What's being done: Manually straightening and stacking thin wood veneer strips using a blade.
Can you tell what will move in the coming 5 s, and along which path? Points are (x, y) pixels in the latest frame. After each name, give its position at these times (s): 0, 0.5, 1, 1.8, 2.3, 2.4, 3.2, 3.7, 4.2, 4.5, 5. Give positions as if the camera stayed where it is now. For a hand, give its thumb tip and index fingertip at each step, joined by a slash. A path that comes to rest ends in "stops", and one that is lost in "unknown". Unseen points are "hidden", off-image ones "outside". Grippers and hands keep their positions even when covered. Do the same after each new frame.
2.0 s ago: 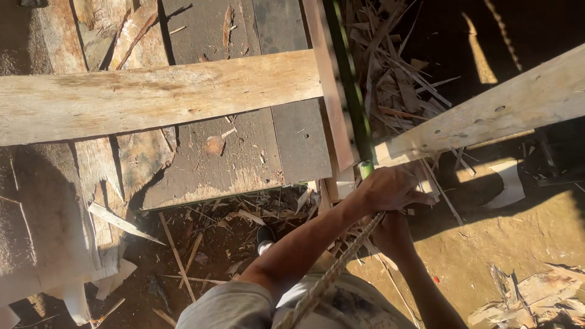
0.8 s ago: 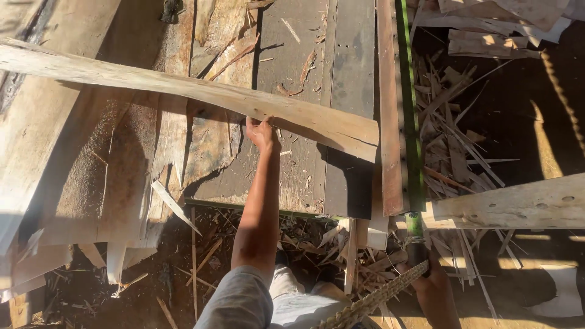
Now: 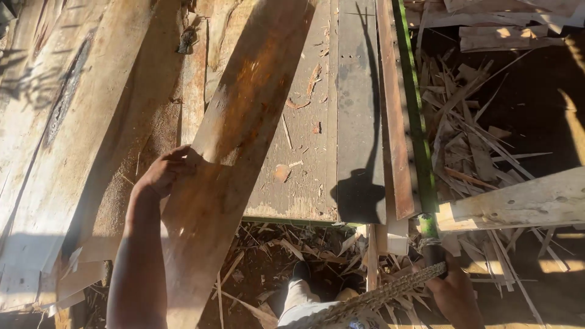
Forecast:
long pale veneer strip: (229, 146) (219, 165) (220, 157) (180, 110) (200, 103) (201, 104) (234, 95) (235, 97) (229, 91) (237, 93) (237, 93)
green lever cutter blade: (407, 110) (392, 113) (390, 114) (405, 117) (402, 100) (400, 95) (397, 85) (396, 94) (405, 100) (413, 106) (453, 117)
left hand: (189, 169)/(194, 153) (241, 173)/(251, 174) (234, 170)/(241, 173) (156, 127)/(164, 129) (234, 125)/(230, 127) (239, 124)/(233, 127) (269, 120)/(263, 117) (270, 123)/(262, 121) (270, 123)/(260, 125) (389, 201)/(396, 193) (524, 271)/(499, 263)
right hand: (417, 266)/(432, 254) (417, 265)/(434, 254) (423, 265)/(438, 249) (424, 266)/(435, 248) (420, 271)/(434, 253) (418, 269)/(437, 253) (411, 265)/(427, 246) (410, 267)/(424, 250) (414, 269)/(428, 253) (414, 272)/(429, 258) (436, 270)/(443, 262)

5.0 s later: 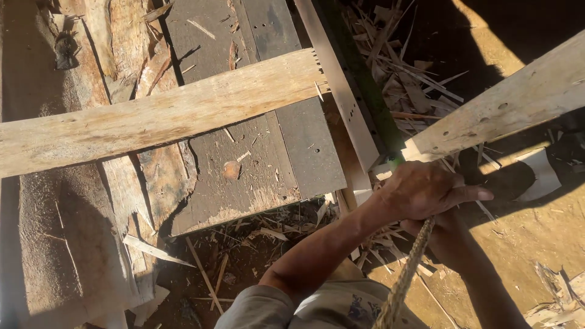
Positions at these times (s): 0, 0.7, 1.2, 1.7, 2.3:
long pale veneer strip: (142, 122) (142, 122) (138, 136) (158, 193) (141, 319)
green lever cutter blade: (352, 87) (326, 92) (334, 91) (329, 88) (316, 102)
left hand: (466, 201)/(446, 200) (357, 181)/(360, 181) (224, 125)/(223, 136) (218, 202)/(223, 203) (215, 258)/(207, 250)
right hand: (399, 226)/(403, 216) (377, 235)/(380, 216) (390, 237)/(398, 222) (404, 221)/(393, 216) unknown

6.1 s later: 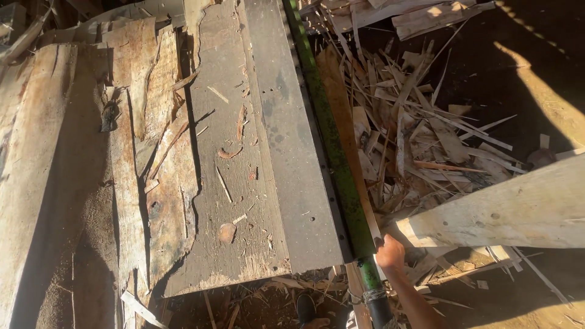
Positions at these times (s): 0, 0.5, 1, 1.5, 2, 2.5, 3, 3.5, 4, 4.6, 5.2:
split orange-stained veneer sheets: (347, 137) (367, 166) (365, 161) (266, 110) (234, 159) (238, 163) (231, 167) (213, 191) (219, 194) (235, 205) (251, 211)
right hand: (377, 237)/(383, 242) (412, 275)/(418, 272) (423, 286)/(430, 284) (314, 235)/(316, 212) (420, 251)/(420, 239) (332, 294)/(332, 292) (295, 277)/(297, 274) (260, 317)/(264, 310) outside/(273, 328) (273, 328)/(270, 321) (323, 313)/(318, 302)

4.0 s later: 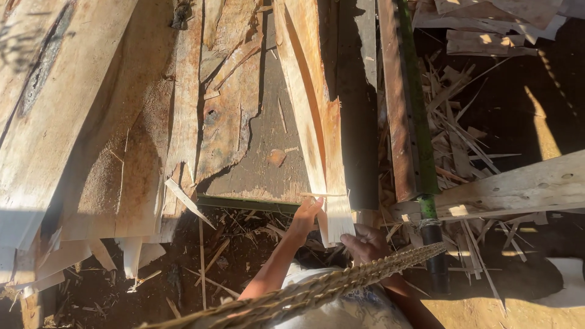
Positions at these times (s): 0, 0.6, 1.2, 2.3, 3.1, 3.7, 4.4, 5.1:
green lever cutter blade: (407, 96) (407, 96) (407, 96) (407, 96) (407, 96) (416, 102) (411, 104) (410, 115)
split orange-stained veneer sheets: (315, 114) (319, 131) (322, 143) (317, 129) (339, 139) (342, 140) (343, 146) (340, 155)
left hand: (320, 200)/(321, 200) (328, 201)/(312, 200) (293, 204)/(292, 197) (282, 247)/(294, 248) (309, 223)/(309, 216) (315, 224)/(311, 219) (316, 220)/(316, 213) (312, 223)/(303, 222)
right hand: (346, 237)/(340, 237) (345, 236)/(338, 231) (366, 244)/(359, 236) (367, 230)/(365, 215) (400, 245)/(410, 224) (437, 266)/(439, 233) (434, 262)/(440, 232) (428, 262)/(434, 235)

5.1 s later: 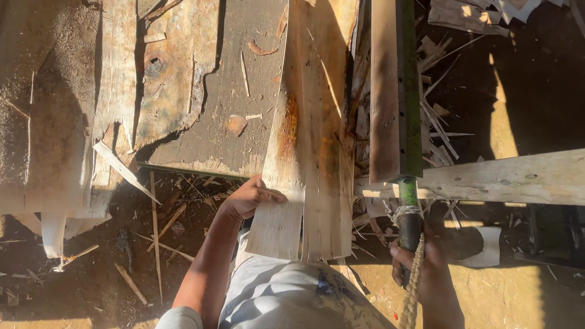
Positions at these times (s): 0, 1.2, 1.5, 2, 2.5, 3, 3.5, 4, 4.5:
green lever cutter blade: (395, 91) (389, 94) (377, 100) (381, 98) (369, 102) (381, 102) (389, 92) (398, 79) (394, 90)
split orange-stained veneer sheets: (313, 128) (319, 122) (319, 123) (326, 99) (320, 101) (301, 97) (302, 82) (318, 49) (321, 95)
left hand: (277, 200)/(268, 199) (291, 193)/(277, 181) (289, 191)/(284, 180) (299, 144)/(296, 136) (296, 144)/(295, 133) (272, 142)/(270, 125) (333, 141)/(310, 114) (312, 111)/(313, 105) (275, 169)/(266, 166)
right hand: (394, 249)/(401, 221) (385, 239)/(394, 216) (367, 237)/(379, 219) (367, 235)/(384, 219) (356, 232)/(359, 217) (366, 232)/(380, 218) (373, 228)/(385, 219) (376, 235)/(385, 218) (379, 234)/(386, 220)

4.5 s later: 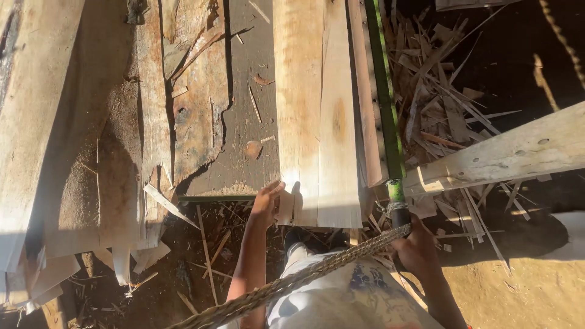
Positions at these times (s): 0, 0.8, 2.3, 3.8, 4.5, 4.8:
green lever cutter blade: (377, 91) (376, 97) (372, 97) (367, 117) (368, 103) (366, 94)
left hand: (283, 184)/(279, 183) (296, 200)/(293, 195) (296, 180)/(294, 174) (300, 177)/(298, 171) (292, 185)/(284, 188) (288, 186)/(273, 173)
right hand: (390, 234)/(398, 219) (387, 237)/(397, 219) (384, 240)/(401, 217) (372, 236)/(380, 225) (379, 225)/(393, 218) (380, 225)/(390, 222)

